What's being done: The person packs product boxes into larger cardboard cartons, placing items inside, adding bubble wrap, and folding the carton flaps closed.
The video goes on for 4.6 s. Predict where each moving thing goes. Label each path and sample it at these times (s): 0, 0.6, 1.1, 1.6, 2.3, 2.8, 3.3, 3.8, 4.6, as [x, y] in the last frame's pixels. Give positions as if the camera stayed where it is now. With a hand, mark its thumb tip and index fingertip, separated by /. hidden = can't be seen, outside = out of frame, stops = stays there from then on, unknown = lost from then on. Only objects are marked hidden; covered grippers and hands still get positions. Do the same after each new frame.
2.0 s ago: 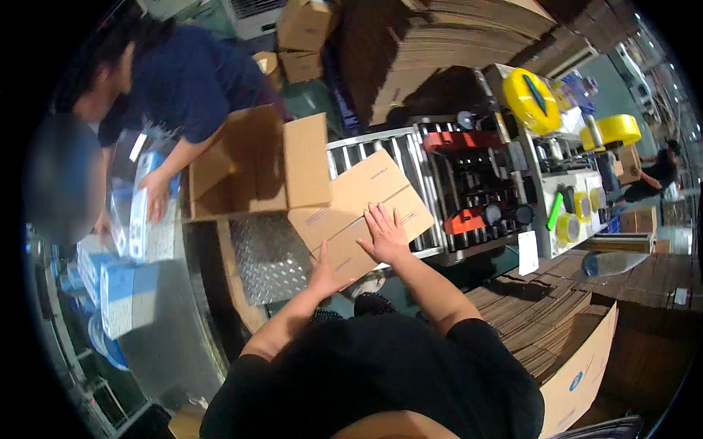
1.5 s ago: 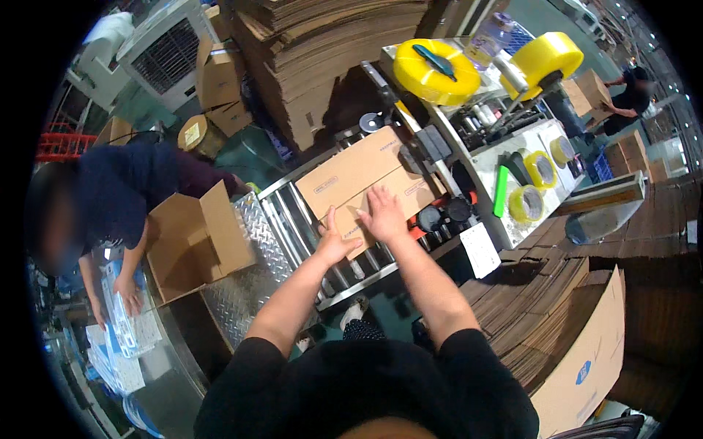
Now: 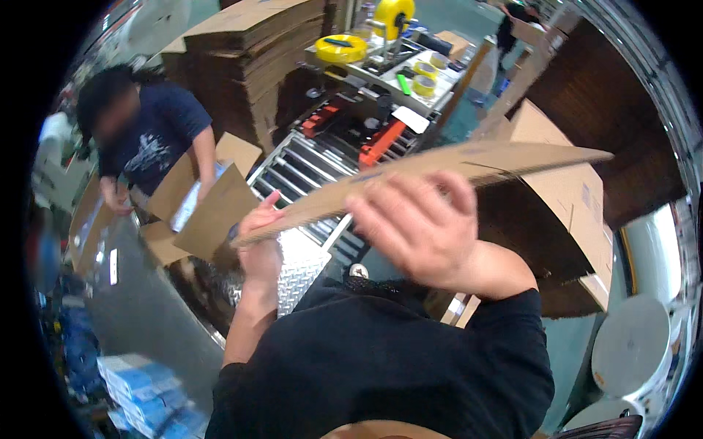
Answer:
brown cardboard carton: [417, 179] [270, 274] [263, 233] [278, 231] [251, 251] [222, 288] [238, 294] [206, 333] [206, 333]
blue and white product pack: hidden [176, 436] [176, 436] [176, 436] [176, 436] [176, 436] [176, 436] [176, 436] [177, 381]
blue and white product pack: hidden hidden hidden hidden [145, 435] [145, 435] [145, 435] [148, 428] [189, 400]
left hand: [273, 230]/[275, 227] [217, 293]/[196, 311] [235, 304]/[204, 286] [281, 267]/[263, 262] [209, 312]/[218, 306] [206, 319]/[200, 319] [190, 362]/[188, 362] [174, 433]/outside [154, 396]/[151, 395]
right hand: [378, 219]/[363, 196] [326, 264]/[318, 251] [315, 182]/[285, 167] [286, 182]/[264, 163] [331, 208]/[322, 202] [293, 288]/[279, 293] [285, 293]/[277, 287] [233, 334]/[223, 329] [219, 397]/[201, 386]

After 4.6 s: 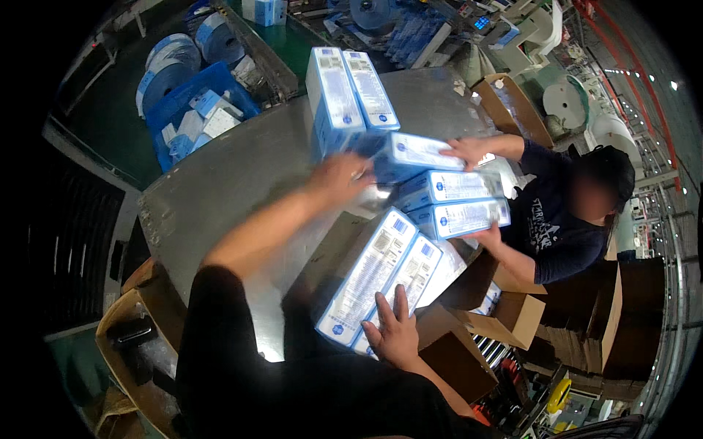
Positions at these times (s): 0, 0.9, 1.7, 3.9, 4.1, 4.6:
blue and white product pack: [406, 288] [387, 306] [564, 341] hidden hidden hidden
blue and white product pack: [366, 274] [346, 304] [510, 343] hidden hidden hidden
blue and white product pack: [333, 99] [305, 297] [460, 365] hidden hidden hidden
blue and white product pack: [370, 93] [370, 93] [370, 93] [445, 279] [534, 296] [498, 353]
blue and white product pack: hidden [316, 60] [316, 60] [383, 257] [460, 248] [453, 360]
blue and white product pack: hidden hidden hidden [349, 259] [422, 243] [438, 374]
left hand: [367, 186]/[363, 169] [298, 293]/[299, 281] [423, 391]/[430, 362] [350, 269]/[351, 245] [407, 295]/[411, 259] [426, 362]/[414, 360]
right hand: [365, 326]/[379, 299] [383, 319]/[368, 313] [524, 405]/[534, 366] [423, 296]/[411, 276] [483, 323]/[485, 288] [493, 355]/[506, 335]

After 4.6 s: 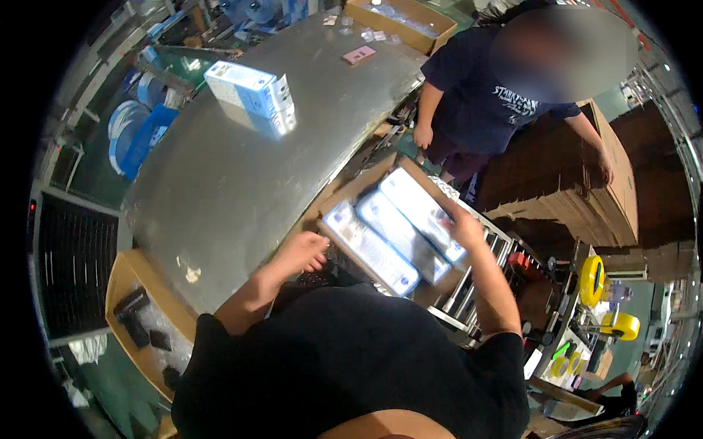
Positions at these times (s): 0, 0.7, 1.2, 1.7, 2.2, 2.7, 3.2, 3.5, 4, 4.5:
brown cardboard carton: [390, 230] [385, 227] [381, 246] [382, 247] [382, 247] [389, 249] [381, 249] [416, 258] [513, 276] [524, 285]
blue and white product pack: [423, 211] [395, 223] [395, 223] [395, 223] [395, 223] [395, 223] hidden hidden hidden hidden
left hand: [327, 238]/[327, 246] [192, 333]/[191, 334] [178, 339]/[178, 346] [228, 264]/[234, 265] [307, 270]/[304, 259] [329, 282]/[349, 253] [338, 254]/[335, 221] [376, 274]/[376, 241] [479, 287]/[485, 255] [500, 289]/[514, 271]
right hand: [437, 225]/[448, 197] [378, 263]/[386, 258] [391, 285]/[400, 279] [263, 273]/[271, 267] [397, 239]/[403, 250] [417, 268]/[425, 264] [391, 275]/[410, 256] [412, 282]/[430, 263] [502, 285]/[515, 275] [490, 325]/[502, 321]

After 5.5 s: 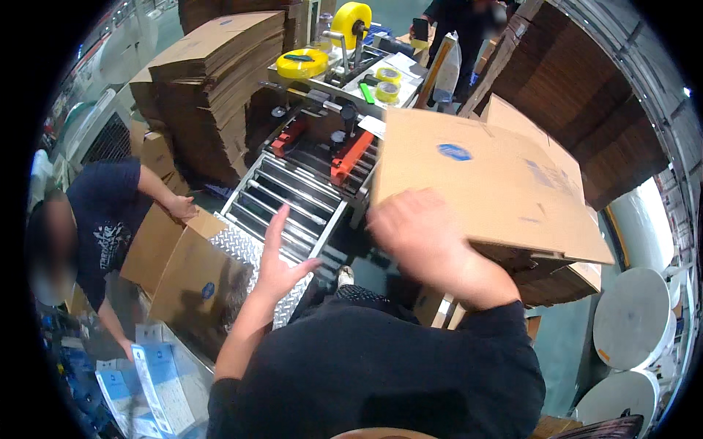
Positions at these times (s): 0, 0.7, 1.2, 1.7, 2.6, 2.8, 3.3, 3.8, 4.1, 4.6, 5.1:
brown cardboard carton: [489, 181] [261, 298] [258, 289] [262, 312] [265, 253] [267, 266] [242, 291] [234, 271] [226, 319] [213, 339] [213, 339]
left hand: [314, 259]/[286, 213] [192, 351]/[185, 345] [200, 357]/[197, 359] [206, 337]/[191, 363] [296, 313]/[256, 285] [283, 292]/[260, 286] [227, 336]/[213, 340] [205, 343]/[220, 332] [208, 346]/[193, 350] [169, 389]/[167, 388] [139, 426]/[131, 426]
right hand: [391, 230]/[387, 216] [328, 244]/[323, 232] [326, 233]/[304, 228] [318, 262]/[315, 251] [303, 248]/[275, 244] [269, 218]/[243, 205] [279, 234]/[279, 219] [273, 231]/[256, 214] [287, 311]/[269, 316] [282, 328]/[271, 322] [259, 324]/[252, 315]

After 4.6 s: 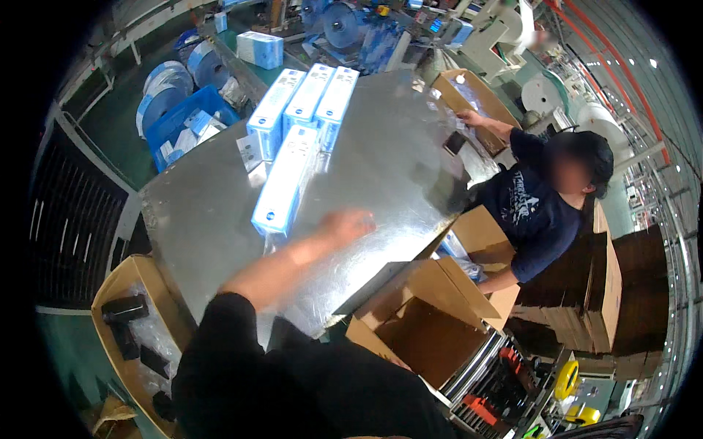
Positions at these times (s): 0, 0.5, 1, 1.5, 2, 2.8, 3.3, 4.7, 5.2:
blue and white product pack: [286, 181] [286, 181] [286, 181] [338, 219] [328, 280] [475, 334] [405, 304] hidden hidden
blue and white product pack: [309, 95] [313, 89] [279, 130] [309, 204] [287, 277] [438, 346] [391, 317] hidden hidden
blue and white product pack: [275, 106] [275, 106] [267, 94] [287, 186] [249, 289] [408, 349] [372, 327] hidden hidden
blue and white product pack: hidden hidden hidden hidden hidden hidden [339, 102] [304, 108] [376, 213]
left hand: [368, 223]/[365, 214] [317, 114]/[318, 98] [273, 121]/[262, 85] [290, 216]/[273, 162] [246, 282]/[250, 277] [356, 308]/[361, 286] [315, 351]/[308, 338] [302, 138]/[294, 103] [341, 144]/[340, 109]
right hand: [392, 370]/[397, 358] [409, 362]/[415, 353] [413, 333]/[417, 321] [337, 244]/[355, 235] [323, 300]/[323, 285] [476, 363]/[485, 330] [414, 296]/[416, 292] [394, 325]/[407, 313] [366, 230]/[387, 208]

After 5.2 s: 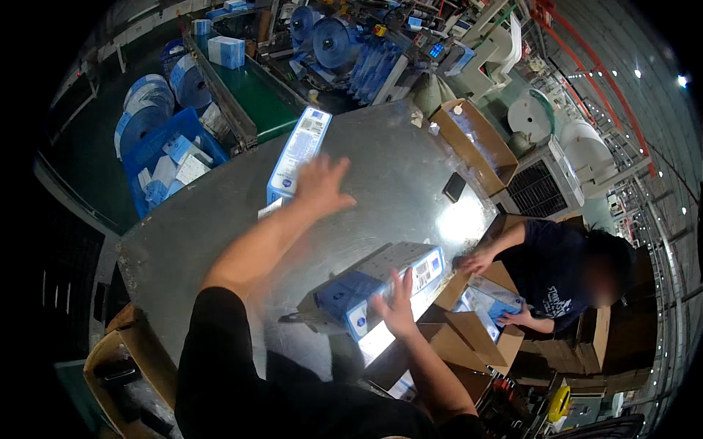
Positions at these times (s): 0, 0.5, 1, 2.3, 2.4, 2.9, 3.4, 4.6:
blue and white product pack: [384, 288] [400, 279] [415, 281] [430, 334] [491, 319] [444, 366] [434, 361] [423, 349]
blue and white product pack: [299, 154] [376, 251] [384, 264] [370, 305] [422, 281] [412, 374] stops
blue and white product pack: [226, 52] [226, 52] [226, 52] [338, 339] [380, 321] [400, 397] stops
left hand: [343, 206]/[342, 163] [369, 272]/[360, 246] [370, 215]/[361, 190] [325, 361]/[325, 323] [363, 367]/[362, 335] [354, 400]/[349, 389] [173, 412]/[171, 414] [392, 420]/[392, 412]
right hand: [372, 302]/[393, 276] [376, 288]/[389, 265] [389, 285]/[403, 267] [408, 363]/[401, 334] [451, 377]/[450, 343] [448, 397]/[455, 367] [415, 392]/[423, 372] [427, 369]/[426, 371]

